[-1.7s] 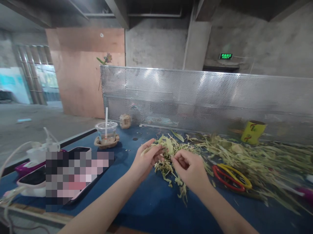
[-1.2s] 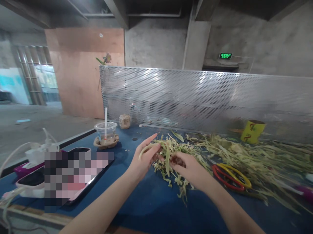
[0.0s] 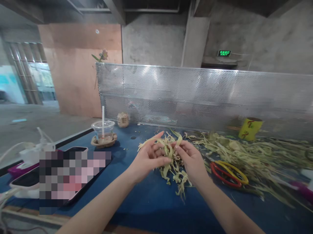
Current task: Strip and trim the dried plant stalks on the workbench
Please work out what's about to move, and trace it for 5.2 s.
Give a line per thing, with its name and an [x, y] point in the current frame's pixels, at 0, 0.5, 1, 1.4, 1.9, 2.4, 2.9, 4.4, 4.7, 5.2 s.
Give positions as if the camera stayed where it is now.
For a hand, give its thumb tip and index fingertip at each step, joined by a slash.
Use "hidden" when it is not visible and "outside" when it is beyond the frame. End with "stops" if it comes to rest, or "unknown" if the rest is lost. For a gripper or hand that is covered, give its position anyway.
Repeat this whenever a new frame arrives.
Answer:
left hand: [169, 157]/[164, 132] [169, 161]/[164, 131] [168, 165]/[166, 136] [168, 159]/[167, 141] [172, 166]/[161, 135] [171, 160]/[158, 134] [166, 149]/[161, 135] [167, 151]/[151, 130] [169, 154]/[147, 127] [166, 152]/[141, 127]
right hand: [175, 146]/[172, 146] [173, 157]/[175, 155] [176, 153]/[188, 151] [174, 155]/[184, 155] [176, 152]/[189, 155] [174, 147]/[187, 155] [176, 145]/[188, 155] [172, 152]/[163, 144] [174, 148]/[163, 140] [183, 142]/[170, 135]

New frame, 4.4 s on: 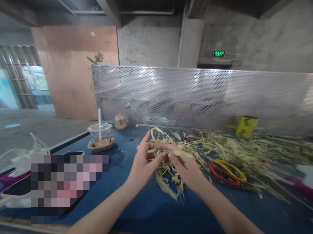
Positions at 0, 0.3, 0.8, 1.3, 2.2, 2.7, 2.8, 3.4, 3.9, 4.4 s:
dried pale green leafy stalk: [164, 151] [164, 151] [163, 151] [167, 149] [166, 148] [168, 149] [168, 151] [166, 152] [166, 158] [166, 153]
left hand: [164, 152]/[148, 131] [167, 155]/[144, 129] [163, 154]/[138, 129] [165, 155]/[140, 127] [162, 150]/[138, 128] [162, 151]/[134, 129] [166, 155]/[139, 130] [164, 154]/[137, 126] [163, 157]/[146, 128] [166, 156]/[144, 130]
right hand: [169, 154]/[160, 146] [172, 149]/[161, 142] [180, 143]/[167, 136] [171, 149]/[168, 148] [169, 152]/[169, 147] [171, 150]/[173, 150] [170, 150]/[171, 151] [167, 159]/[167, 154] [176, 155]/[178, 162] unknown

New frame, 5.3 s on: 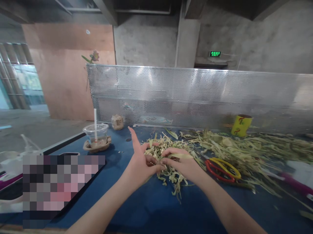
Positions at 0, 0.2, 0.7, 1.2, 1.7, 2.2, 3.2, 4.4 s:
dried pale green leafy stalk: [161, 161] [161, 155] [163, 155] [158, 154] [156, 154] [159, 159] [161, 160] [161, 156]
left hand: [164, 162]/[132, 130] [162, 157]/[132, 132] [163, 157]/[136, 133] [157, 148]/[130, 132] [152, 143]/[128, 130] [164, 161]/[143, 135] [162, 166]/[139, 135] [162, 156]/[154, 137]
right hand: [163, 159]/[163, 160] [164, 155]/[163, 153] [164, 154]/[163, 154] [159, 161]/[161, 155] [156, 167]/[160, 159] [161, 156]/[158, 161] [165, 156]/[163, 157] [167, 156]/[163, 153]

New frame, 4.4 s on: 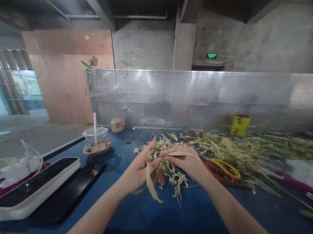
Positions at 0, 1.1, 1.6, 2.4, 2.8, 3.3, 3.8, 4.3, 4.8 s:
dried pale green leafy stalk: [160, 158] [164, 159] [169, 152] [162, 158] [157, 162] [158, 158] [159, 155] [162, 159] [162, 159]
left hand: [162, 158]/[154, 139] [132, 165]/[121, 152] [159, 179]/[162, 138] [155, 162]/[153, 138] [147, 147]/[151, 137] [153, 150]/[143, 136] [155, 155]/[138, 130] [158, 158]/[143, 132] [159, 159]/[144, 134]
right hand: [166, 158]/[162, 156] [166, 153]/[166, 157] [171, 147]/[171, 149] [166, 154]/[164, 155] [164, 159]/[160, 160] [166, 159]/[161, 157] [167, 156]/[161, 154] [172, 149]/[170, 152] [169, 149]/[164, 150]

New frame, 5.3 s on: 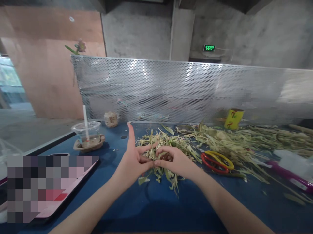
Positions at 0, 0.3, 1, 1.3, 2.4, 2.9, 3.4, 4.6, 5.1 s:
dried pale green leafy stalk: [156, 159] [155, 159] [156, 157] [156, 156] [152, 156] [154, 155] [157, 161] [158, 143] [160, 148]
left hand: [158, 159]/[128, 127] [157, 159]/[131, 126] [154, 157]/[136, 127] [155, 157]/[140, 127] [148, 143]/[131, 128] [157, 155]/[145, 136] [160, 163]/[159, 144] [155, 144]/[156, 132] [158, 146]/[149, 126]
right hand: [154, 163]/[155, 159] [157, 158]/[156, 160] [160, 152]/[160, 154] [158, 153]/[160, 157] [155, 156]/[156, 160] [162, 143]/[157, 155] [165, 142]/[161, 152] [162, 148]/[159, 144] [161, 148]/[162, 148]

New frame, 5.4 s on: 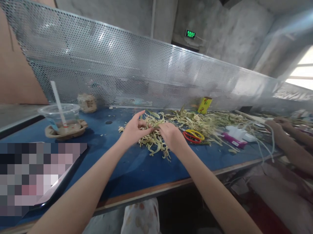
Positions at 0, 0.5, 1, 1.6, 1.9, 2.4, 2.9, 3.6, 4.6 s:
dried pale green leafy stalk: [154, 129] [158, 133] [156, 133] [154, 133] [159, 130] [158, 133] [156, 132] [152, 135] [163, 137]
left hand: [154, 129]/[145, 111] [156, 127]/[152, 116] [156, 136]/[146, 104] [157, 131]/[136, 103] [156, 129]/[133, 99] [157, 130]/[143, 105] [156, 130]/[145, 111] [156, 127]/[147, 114] [160, 140]/[161, 116]
right hand: [160, 129]/[157, 130] [165, 135]/[160, 132] [164, 134]/[159, 135] [160, 138]/[155, 135] [164, 138]/[162, 135] [162, 136]/[161, 138] [162, 137]/[160, 140] [158, 140]/[156, 143] [172, 136]/[170, 139]

